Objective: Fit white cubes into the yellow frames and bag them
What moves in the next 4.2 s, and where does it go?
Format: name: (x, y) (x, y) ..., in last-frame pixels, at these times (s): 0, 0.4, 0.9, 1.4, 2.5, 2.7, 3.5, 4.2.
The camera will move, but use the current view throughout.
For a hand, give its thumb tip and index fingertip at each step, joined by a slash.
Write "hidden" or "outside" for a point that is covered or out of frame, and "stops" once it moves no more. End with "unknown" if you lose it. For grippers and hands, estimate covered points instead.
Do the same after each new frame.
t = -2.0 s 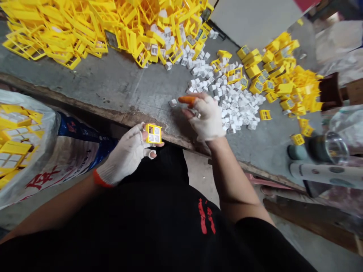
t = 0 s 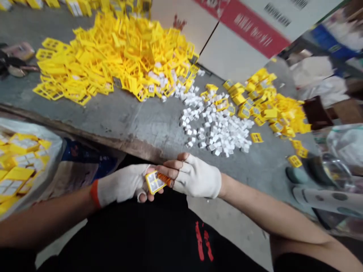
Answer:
yellow four-slot frame: (155, 182) (145, 158) (144, 156) (146, 156) (144, 162) (148, 159) (145, 156) (161, 163)
yellow plastic housing: hidden hidden hidden hidden (171, 143) (174, 138) (169, 137) (172, 163)
small white cube: (158, 178) (143, 152) (142, 150) (144, 151) (142, 158) (146, 155) (142, 152) hidden
left hand: (158, 169)/(162, 179) (145, 150)/(148, 152) (143, 149)/(146, 150) (143, 149)/(147, 150) (140, 156)/(141, 154) (147, 155)/(145, 153) (144, 150)/(144, 150) (163, 163)/(169, 154)
right hand: (169, 178)/(160, 177) (171, 99)/(168, 97) (169, 105)/(167, 101) (171, 114)/(167, 110) (176, 140)/(162, 138) (184, 135)/(177, 127) (164, 146)/(167, 131) (173, 176)/(169, 152)

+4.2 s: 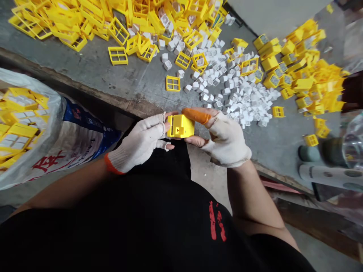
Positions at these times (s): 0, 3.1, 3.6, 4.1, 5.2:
yellow four-slot frame: hidden hidden (185, 127) (168, 126) (198, 144)
small white cube: hidden hidden hidden (200, 110) (205, 143)
left hand: (173, 125)/(179, 117) (145, 115)/(153, 101) (188, 115)/(190, 114) (169, 117)/(171, 115) (203, 133)/(198, 135)

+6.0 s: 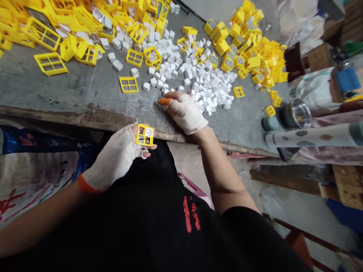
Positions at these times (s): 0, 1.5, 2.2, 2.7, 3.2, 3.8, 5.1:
yellow four-slot frame: (145, 135) (147, 138) (141, 141) (134, 135) (135, 132) (114, 106) (146, 140)
small white cube: (149, 131) hidden (146, 138) (139, 132) (130, 119) (119, 101) (149, 136)
small white cube: (162, 104) (143, 144) (132, 144) (125, 139) (129, 137) (104, 102) (141, 147)
small white cube: hidden hidden (146, 89) (154, 109) (146, 133) (122, 111) (150, 144)
left hand: (143, 127)/(146, 128) (144, 129)/(150, 130) (137, 127)/(141, 132) (128, 125)/(133, 126) (133, 123)/(132, 122) (110, 96)/(113, 101) (139, 130)/(146, 127)
right hand: (168, 109)/(160, 102) (148, 148)/(146, 139) (150, 87)/(146, 88) (155, 104)/(152, 98) (142, 141)/(144, 131) (163, 55)/(160, 46) (166, 133)/(157, 115)

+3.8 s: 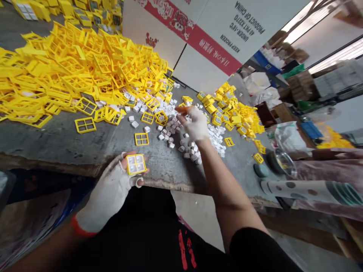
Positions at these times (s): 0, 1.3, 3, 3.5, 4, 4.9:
yellow four-slot frame: (136, 164) (157, 193) hidden hidden hidden hidden
yellow four-slot frame: (142, 139) (142, 139) (142, 139) (143, 140) (130, 184) (111, 164)
small white cube: (140, 159) (161, 189) hidden hidden hidden hidden
small white cube: (133, 168) (154, 197) hidden hidden hidden hidden
small white cube: (141, 167) (160, 197) hidden hidden hidden hidden
small white cube: hidden hidden hidden hidden (143, 137) (130, 136)
left hand: (135, 158)/(133, 157) (153, 185)/(158, 178) unknown
right hand: (172, 118)/(170, 112) (174, 182)/(167, 164) unknown

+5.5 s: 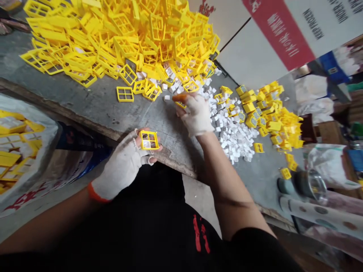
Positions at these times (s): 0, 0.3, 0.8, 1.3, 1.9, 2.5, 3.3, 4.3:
yellow four-slot frame: (149, 141) (149, 143) (150, 147) (154, 145) (153, 146) (156, 149) (165, 160) (164, 157)
small white cube: (146, 144) (141, 145) (149, 161) (157, 161) (162, 159) (163, 164) (186, 176) (186, 172)
small white cube: (167, 98) (167, 98) (167, 98) (172, 148) (163, 156) (165, 161) hidden (183, 170)
small white cube: hidden hidden (180, 112) (180, 112) (180, 112) (180, 112) (178, 161) (178, 159)
left hand: (146, 134)/(146, 133) (142, 137)/(142, 134) (149, 148)/(149, 144) (156, 146)/(156, 147) (159, 149)/(154, 145) (159, 153)/(154, 149) (179, 165)/(176, 159) (183, 161)/(175, 156)
right hand: (174, 109)/(168, 103) (163, 110)/(162, 111) (183, 115)/(179, 111) (169, 146)/(166, 140) (188, 120)/(183, 116) (189, 122)/(182, 117) (176, 169)/(172, 160) (193, 143)/(195, 140)

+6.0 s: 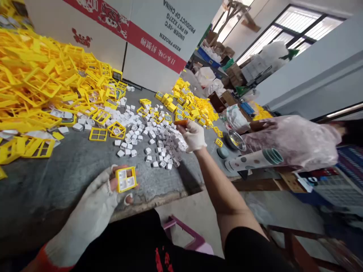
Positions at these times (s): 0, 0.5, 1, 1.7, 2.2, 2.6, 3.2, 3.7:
yellow four-slot frame: (126, 179) (121, 190) (122, 183) (139, 220) (151, 220) (164, 210) (153, 195) (144, 182)
small white cube: (123, 185) (116, 195) (117, 188) (135, 227) (148, 228) (167, 220) (152, 201) (141, 187)
small white cube: (130, 182) (127, 191) (127, 186) (143, 225) (155, 225) (173, 217) (159, 199) (149, 186)
small white cube: (122, 175) (116, 186) (117, 179) (134, 214) (146, 215) (165, 208) (150, 192) (139, 179)
small white cube: hidden hidden hidden (155, 179) (160, 202) (162, 200) (154, 188) (147, 178)
left hand: (122, 178)/(120, 170) (112, 188)/(114, 176) (112, 182)/(119, 174) (139, 221)/(133, 208) (150, 220)/(147, 209) (175, 217)/(159, 200) unknown
right hand: (175, 127)/(171, 126) (177, 109)/(174, 107) (169, 119)/(168, 116) (166, 179)/(161, 171) (160, 207)/(151, 197) (164, 211)/(157, 203) (199, 116)/(196, 112) (187, 124)/(189, 115)

